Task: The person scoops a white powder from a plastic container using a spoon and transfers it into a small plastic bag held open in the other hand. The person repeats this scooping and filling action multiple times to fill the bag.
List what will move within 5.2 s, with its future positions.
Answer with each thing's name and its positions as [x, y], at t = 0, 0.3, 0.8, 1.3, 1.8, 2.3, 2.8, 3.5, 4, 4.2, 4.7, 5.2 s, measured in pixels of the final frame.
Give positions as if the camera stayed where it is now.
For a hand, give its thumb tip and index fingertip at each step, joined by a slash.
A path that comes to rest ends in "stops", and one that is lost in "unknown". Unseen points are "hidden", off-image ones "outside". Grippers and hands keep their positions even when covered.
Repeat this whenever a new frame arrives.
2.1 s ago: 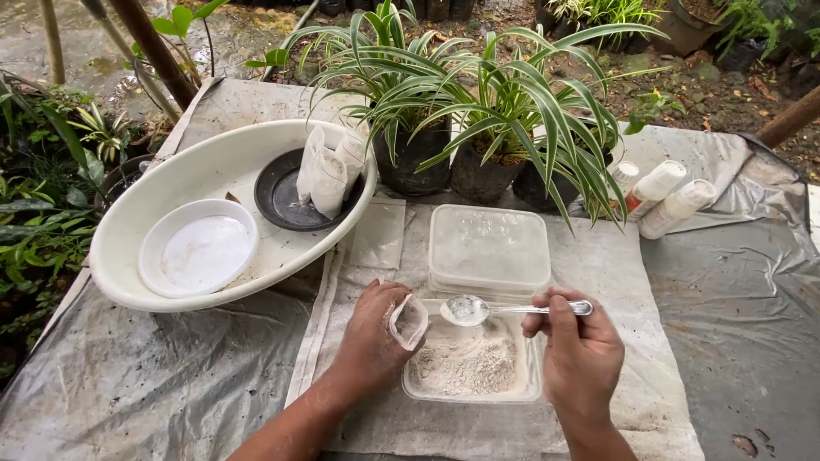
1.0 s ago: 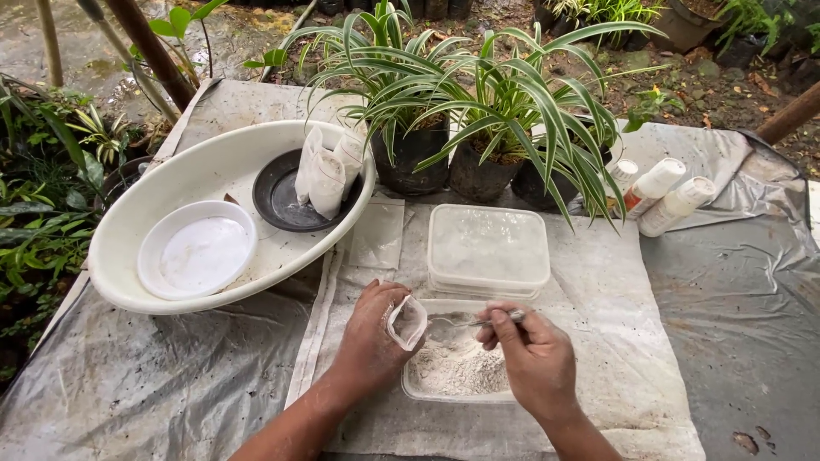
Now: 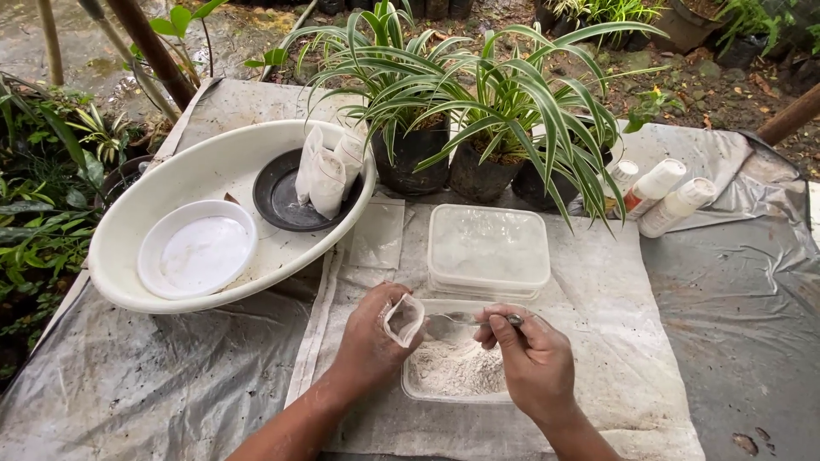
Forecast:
metal spoon: [469, 323] [470, 322] [445, 324] [470, 320] [490, 316] [442, 326] [470, 327] [443, 323] [467, 329] [463, 329] [498, 316] [506, 326]
small powder-dusted plastic bag: [404, 321] [405, 324] [410, 326] [404, 325] [405, 323] [408, 323] [405, 323] [408, 323] [407, 323] [407, 324] [407, 323] [386, 311]
left hand: [425, 327]/[416, 304] [426, 329]/[414, 297] [432, 335]/[419, 301] [428, 329]/[417, 303] [427, 329]/[413, 298] [429, 332]/[415, 298] [429, 333]/[414, 299] [431, 339]/[414, 296] [426, 334]/[416, 301] [428, 336]/[414, 296] [427, 335]/[415, 298] [412, 310]/[405, 296]
right hand: [494, 320]/[482, 315] [497, 320]/[484, 314] [489, 356]/[476, 338] [494, 324]/[482, 314] [531, 309]/[524, 300] [485, 366]/[473, 356] [498, 324]/[487, 318] [482, 357]/[471, 343] [491, 329]/[480, 319] [486, 330]/[475, 321] [552, 322]/[549, 310] [548, 330]/[541, 321]

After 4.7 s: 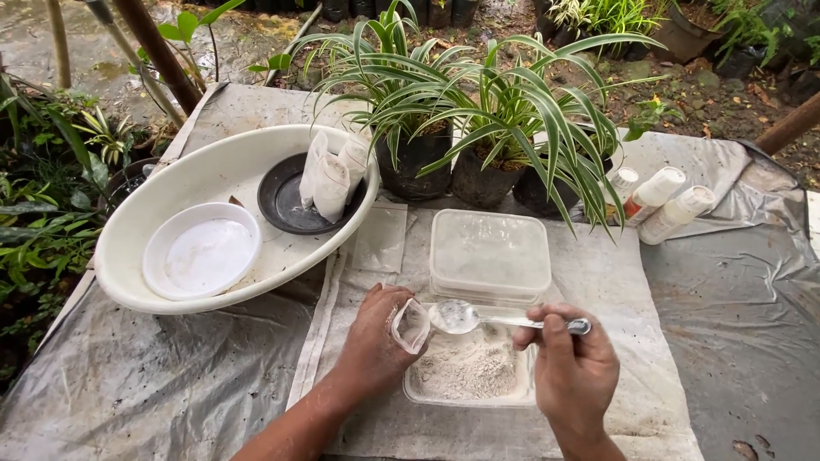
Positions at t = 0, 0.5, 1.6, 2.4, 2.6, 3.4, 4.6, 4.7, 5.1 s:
metal spoon: [500, 320] [507, 330] [473, 331] [504, 319] [499, 328] [474, 330] [496, 327] [488, 326] [466, 328]
small powder-dusted plastic bag: [409, 327] [388, 314] [403, 323] [408, 326] [411, 329] [408, 327] [398, 326] [404, 326] [405, 323]
left hand: [428, 338]/[416, 301] [414, 313]/[407, 300] [423, 329]/[412, 304] [429, 334]/[416, 303] [427, 345]/[420, 307] [430, 336]/[416, 303] stops
right hand: [552, 326]/[550, 314] [548, 334]/[542, 325] [493, 346]/[491, 330] [553, 310]/[546, 303] [550, 326]/[549, 320] [502, 320]/[494, 315] [541, 333]/[536, 322] [528, 328]/[522, 320] [493, 326]/[483, 319]

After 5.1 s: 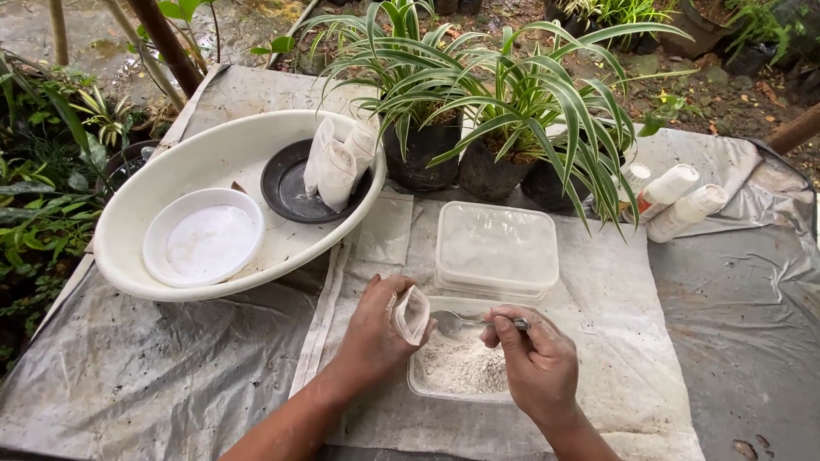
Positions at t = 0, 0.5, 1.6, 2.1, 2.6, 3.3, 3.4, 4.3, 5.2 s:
metal spoon: [473, 323] [509, 314] [474, 322] [482, 324] [479, 325] [512, 317] [486, 324] [478, 319] [446, 321]
left hand: [430, 328]/[418, 286] [437, 332]/[418, 284] [427, 323]/[418, 300] [431, 331]/[419, 298] [433, 326]/[423, 301] [431, 324]/[425, 306] [428, 331]/[420, 298] [432, 322]/[419, 296] [436, 329]/[423, 305]
right hand: [500, 322]/[491, 314] [559, 310]/[553, 303] [504, 320]/[493, 311] [531, 346]/[521, 331] [510, 332]/[500, 320] [566, 323]/[564, 311] [529, 341]/[520, 328] [502, 321]/[494, 312] [490, 350]/[480, 348]

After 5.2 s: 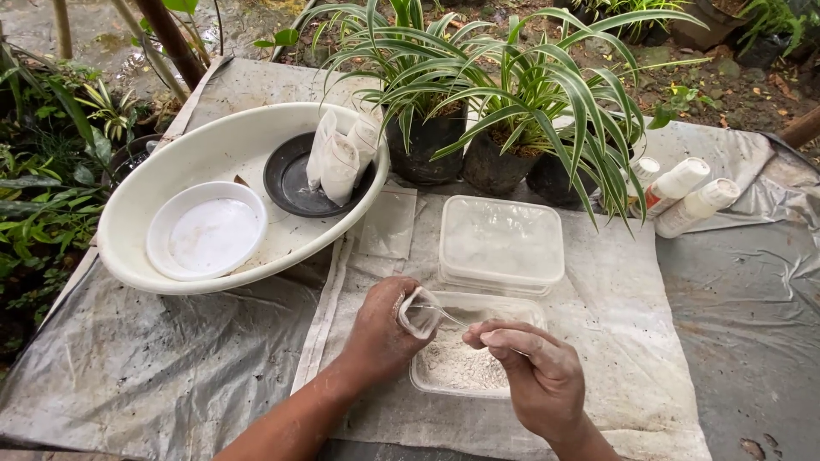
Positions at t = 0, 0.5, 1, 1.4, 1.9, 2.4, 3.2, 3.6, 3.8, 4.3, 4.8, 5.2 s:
metal spoon: [448, 316] [471, 321] [469, 318] [490, 329] [462, 329] [468, 322] [495, 322] [465, 321] [497, 320] [492, 319] [455, 321] [508, 312]
small powder-dusted plastic bag: [419, 314] [403, 301] [402, 300] [408, 305] [409, 306] [406, 307] [415, 315] [417, 315] [415, 312] [414, 313] [419, 313] [403, 309]
left hand: [439, 324]/[426, 300] [428, 304]/[417, 290] [431, 304]/[415, 290] [433, 310]/[422, 296] [427, 309]/[423, 300] [428, 313]/[418, 296] [431, 322]/[421, 289] [435, 321]/[424, 289] [428, 316]/[424, 302] [430, 313]/[425, 302] [434, 327]/[423, 291] [427, 312]/[418, 288]
right hand: [493, 345]/[483, 343] [504, 337]/[490, 329] [499, 336]/[487, 335] [508, 350]/[501, 341] [473, 356]/[466, 337] [497, 331]/[486, 317] [556, 337]/[545, 319] [518, 355]/[505, 340] [539, 326]/[529, 310] [534, 317]/[520, 310] [495, 353]/[479, 337] [565, 334]/[555, 321]

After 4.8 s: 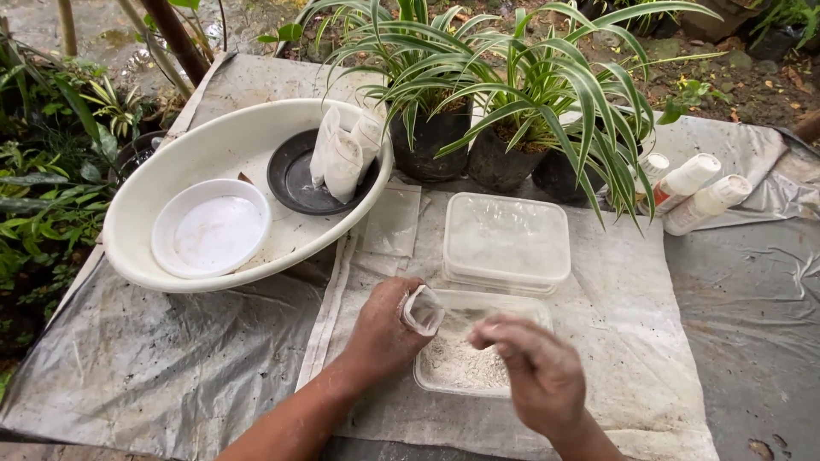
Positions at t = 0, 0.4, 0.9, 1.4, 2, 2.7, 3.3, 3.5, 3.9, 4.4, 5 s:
metal spoon: [459, 320] [512, 311] [492, 321] [496, 319] [452, 320] [487, 322] [500, 319] [523, 311] [449, 316] [495, 318] [510, 315]
left hand: [438, 325]/[426, 288] [431, 310]/[422, 286] [437, 319]/[423, 281] [437, 316]/[426, 284] [438, 319]/[428, 286] [437, 316]/[427, 286] [439, 315]/[428, 287] [436, 318]/[427, 284] [439, 317]/[431, 292] [447, 316]/[428, 294] [440, 315]/[427, 292]
right hand: [499, 353]/[482, 337] [570, 333]/[560, 320] [532, 317]/[521, 307] [534, 315]/[519, 307] [497, 353]/[481, 341] [518, 318]/[502, 310] [545, 310]/[535, 299] [586, 304]/[577, 299] [491, 355]/[479, 344] [534, 315]/[523, 303] [557, 305]/[547, 295]

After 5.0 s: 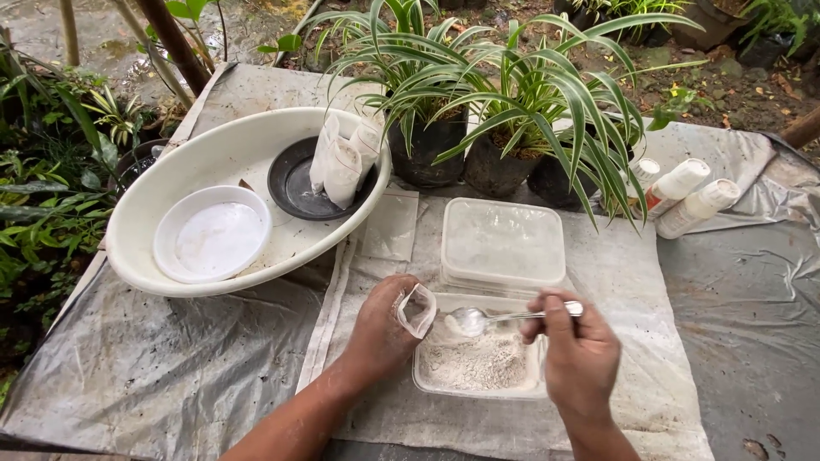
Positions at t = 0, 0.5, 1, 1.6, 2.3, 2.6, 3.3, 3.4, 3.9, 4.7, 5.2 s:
metal spoon: [506, 316] [455, 318] [472, 326] [512, 308] [474, 327] [472, 326] [472, 319] [513, 310] [477, 324] [469, 318] [481, 321]
left hand: [438, 317]/[425, 295] [437, 323]/[427, 294] [442, 322]/[426, 296] [430, 323]/[426, 295] [442, 327]/[422, 309] [449, 335]/[425, 302] [429, 314]/[425, 297] [430, 315]/[424, 292] [443, 325]/[425, 284] [438, 326]/[428, 295] [441, 318]/[427, 296]
right hand: [552, 306]/[542, 297] [498, 353]/[484, 340] [501, 322]/[484, 320] [573, 319]/[564, 306] [504, 323]/[488, 317] [501, 316]/[484, 316] [539, 347]/[523, 335] [577, 331]/[561, 315] [508, 315]/[492, 310] [522, 340]/[505, 325] [514, 322]/[499, 314]

